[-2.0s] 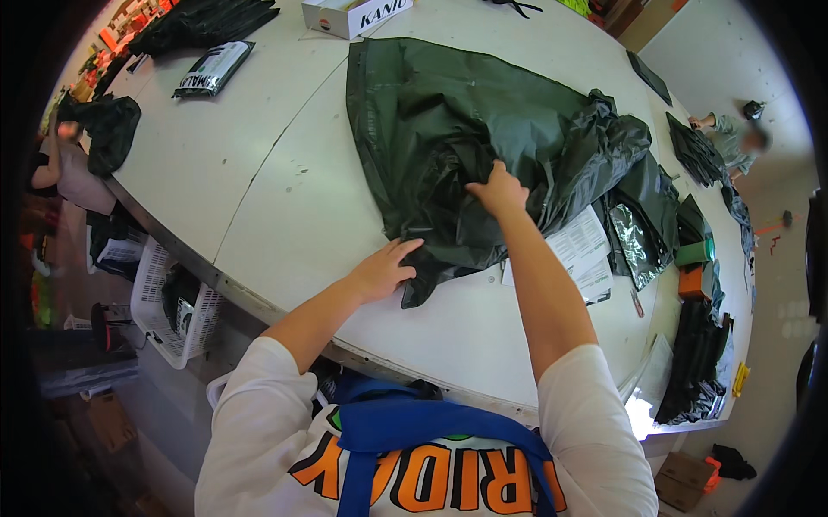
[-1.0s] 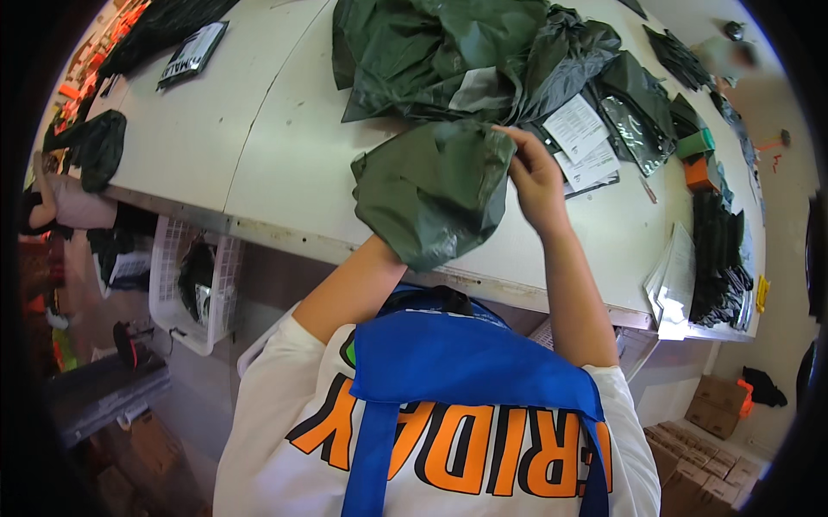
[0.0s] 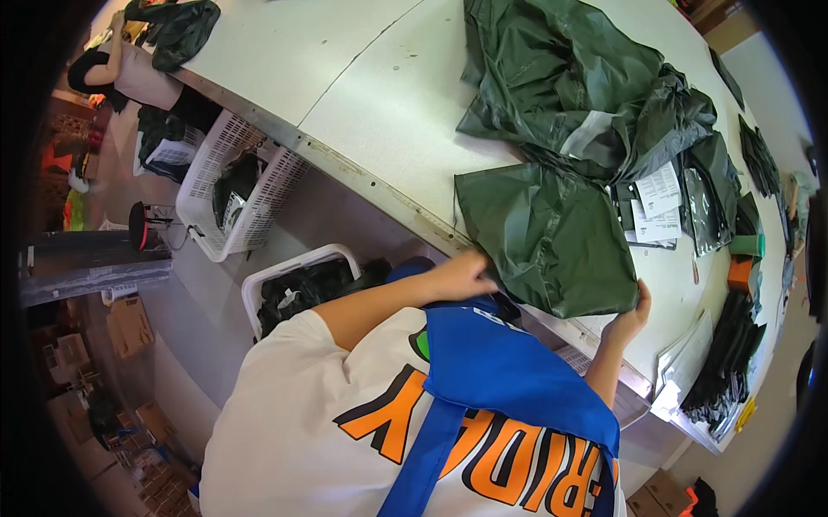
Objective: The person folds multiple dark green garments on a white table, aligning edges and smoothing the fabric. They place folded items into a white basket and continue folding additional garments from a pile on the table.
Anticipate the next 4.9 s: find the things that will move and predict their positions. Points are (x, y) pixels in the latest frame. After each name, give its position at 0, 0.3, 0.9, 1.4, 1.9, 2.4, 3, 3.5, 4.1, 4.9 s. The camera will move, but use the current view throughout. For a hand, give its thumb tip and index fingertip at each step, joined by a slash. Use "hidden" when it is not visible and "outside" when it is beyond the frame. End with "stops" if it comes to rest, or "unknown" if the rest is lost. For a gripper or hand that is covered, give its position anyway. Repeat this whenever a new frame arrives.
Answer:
dark green rain jacket: (569, 136) (569, 130) (559, 144) (557, 138) (562, 139) (547, 154) (548, 150) (554, 148) (563, 144) (557, 134)
small thread snips: (695, 271) (695, 271) (695, 271) (695, 271) (695, 271) (695, 271) (695, 271) (711, 277) (569, 200) (515, 173)
left hand: (486, 280)/(488, 253) (463, 220)/(483, 212) (449, 185)/(444, 185) (475, 212)/(463, 190) (539, 258)/(561, 223) (464, 212)/(463, 197) (450, 157)/(446, 143) (443, 164)/(435, 135) (488, 184)/(489, 138) (492, 191)/(502, 144)
right hand: (628, 287)/(637, 274) (631, 277)/(635, 264) (537, 310)/(538, 298) (502, 272)/(527, 235) (585, 277)/(611, 270) (558, 227)/(570, 209) (540, 271)/(543, 250) (689, 277)/(693, 279) (578, 202)/(570, 189) (517, 184)/(523, 177)

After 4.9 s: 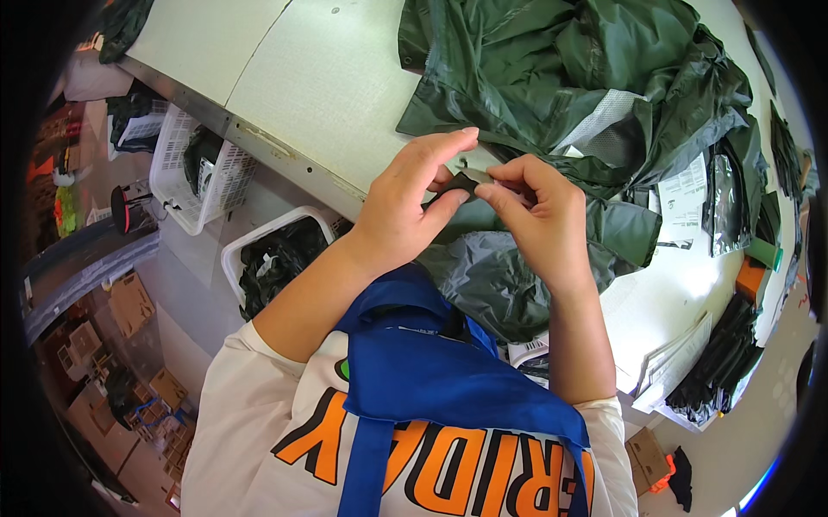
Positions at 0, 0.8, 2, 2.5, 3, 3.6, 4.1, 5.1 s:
dark green rain jacket: (563, 116) (549, 132) (575, 114) (567, 98) (561, 104) (557, 107) (561, 109) (570, 84)
small thread snips: (485, 180) (640, 304) stops
left hand: (454, 194)/(467, 131) (397, 213)/(392, 204) (517, 240)/(538, 230) (508, 255)/(539, 236) (504, 276)/(513, 265) (522, 257)/(531, 244) (525, 237)/(525, 227) (529, 221)/(530, 204)
right hand: (491, 190)/(503, 176) (494, 305)/(522, 263) (531, 261)/(554, 230) (548, 277)/(555, 266) (537, 285)/(559, 266) (541, 252)/(544, 243) (571, 232)/(585, 211) (554, 242)/(567, 223)

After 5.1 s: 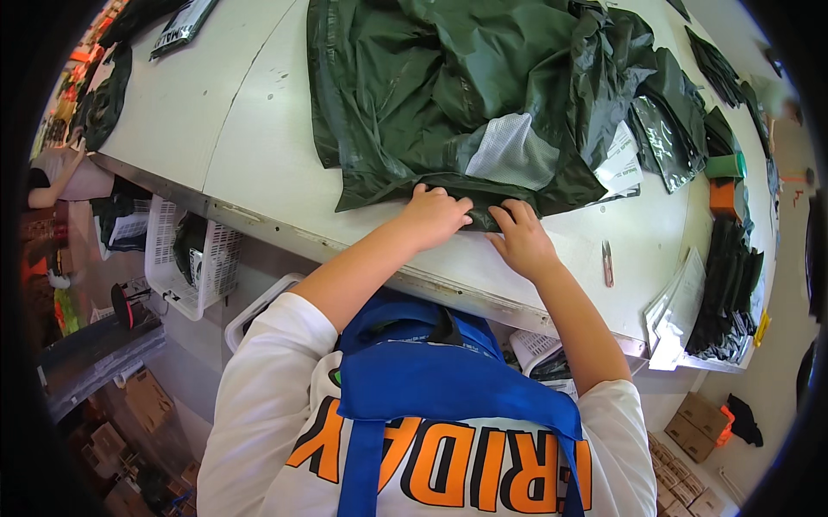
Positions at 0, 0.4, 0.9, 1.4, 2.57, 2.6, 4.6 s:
dark green rain jacket: (459, 97) (458, 97) (455, 102) (446, 120) (448, 132) (447, 132) (414, 95)
white basket of loose green garments: (259, 310) (259, 310) (259, 310) (259, 310) (259, 310) (259, 310) (266, 336)
left hand: (465, 222)/(463, 209) (454, 214)/(460, 194) (443, 211)/(444, 198) (432, 218)/(427, 210) (508, 258)/(505, 251) (507, 257)/(504, 251) (308, 282)/(299, 276)
right hand: (492, 233)/(496, 212) (503, 218)/(504, 204) (502, 231)/(506, 211) (488, 230)/(500, 225) (520, 260)/(522, 254) (520, 260)/(523, 255) (464, 262)/(484, 251)

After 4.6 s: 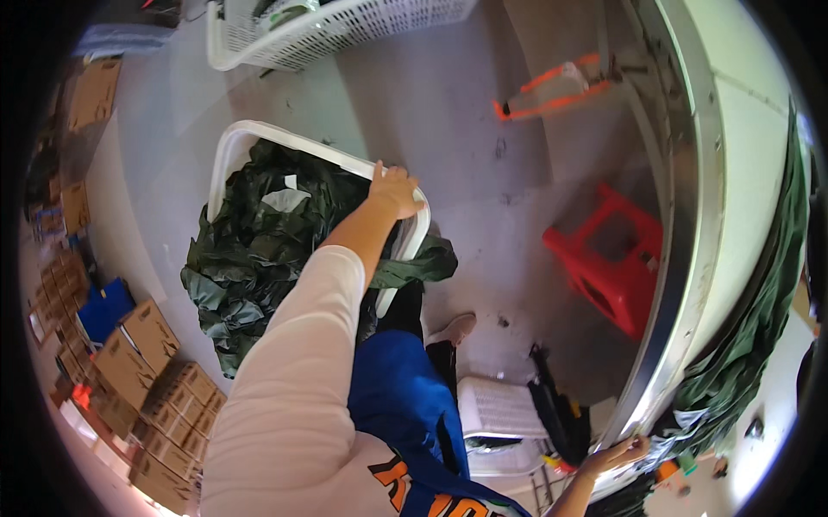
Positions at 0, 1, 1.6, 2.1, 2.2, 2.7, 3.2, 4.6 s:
white basket of loose green garments: (310, 233) (323, 313) (253, 217) stops
white basket of Poseidon packages: hidden (426, 484) (426, 484) (393, 469) (385, 466) (371, 460) hidden (343, 436)
left hand: (423, 203)/(412, 176) (350, 360)/(356, 356) (445, 347)/(452, 329) (455, 431)/(453, 412) (456, 429)/(455, 415) (457, 416)/(458, 399) unknown
right hand: (631, 440)/(638, 437) (579, 458)/(598, 458) (433, 433)/(433, 432) (407, 439)/(411, 452) (398, 440)/(402, 452) (393, 438)/(398, 445) (410, 430)/(421, 427) (420, 434)/(422, 430)

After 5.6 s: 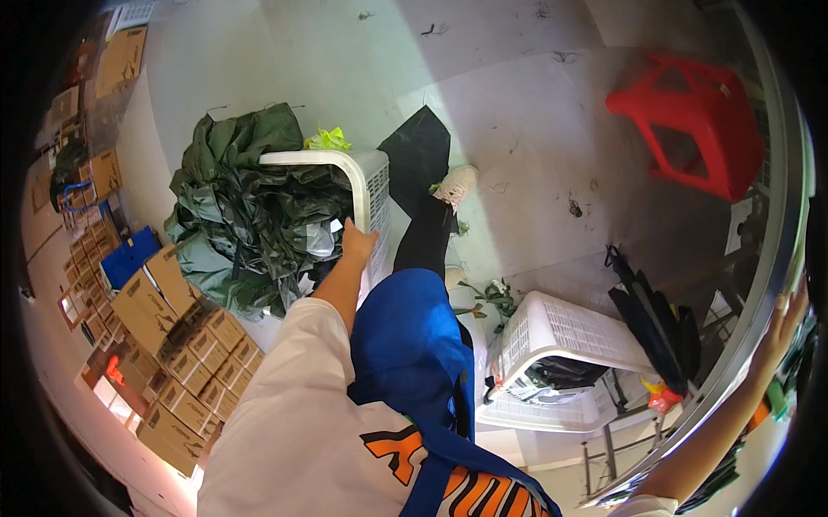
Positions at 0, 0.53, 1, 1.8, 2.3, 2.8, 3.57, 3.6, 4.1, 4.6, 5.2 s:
small thread snips: hidden hidden hidden hidden hidden hidden hidden hidden hidden (740, 162) (744, 83)
white basket of loose green garments: (304, 220) (307, 232) (325, 212) (364, 112) stops
crumpled green garment with mesh lining: (310, 243) (310, 243) (310, 243) (310, 243) (389, 102) (435, 157) hidden hidden hidden hidden hidden
left hand: (378, 232)/(351, 219) (365, 213)/(345, 201) (361, 152)/(337, 143) (420, 48)/(380, 7) (341, 103)/(327, 97) (215, 249)/(124, 147) unknown

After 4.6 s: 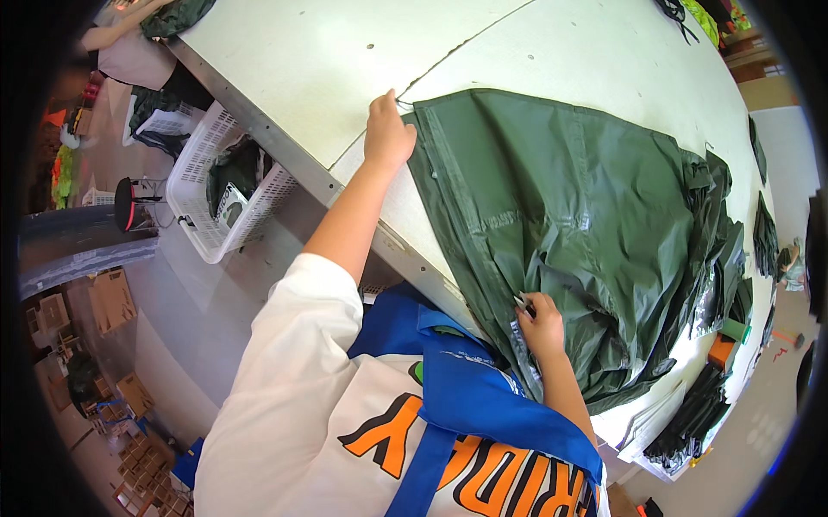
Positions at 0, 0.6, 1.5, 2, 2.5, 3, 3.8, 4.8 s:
dark green rain jacket: (576, 239) (578, 229) (613, 265) (613, 250) (636, 277) (640, 284) (636, 302) (638, 313)
small thread snips: (524, 305) (500, 274) hidden hidden (677, 375) (685, 344) (680, 379) (651, 391)
left hand: (411, 123)/(395, 99) (429, 101)/(428, 90) (565, 281)/(585, 244) (601, 263)/(600, 243) (662, 295)/(674, 229) (609, 364)/(613, 367) (652, 358)/(655, 350) (636, 397)/(652, 377)
right hand: (520, 310)/(526, 298) (492, 279)/(498, 264) (661, 305)/(662, 299) (693, 315)/(686, 304) (669, 368)/(667, 361) (672, 341)/(677, 325) (663, 391)/(668, 371) (642, 401)/(661, 392)

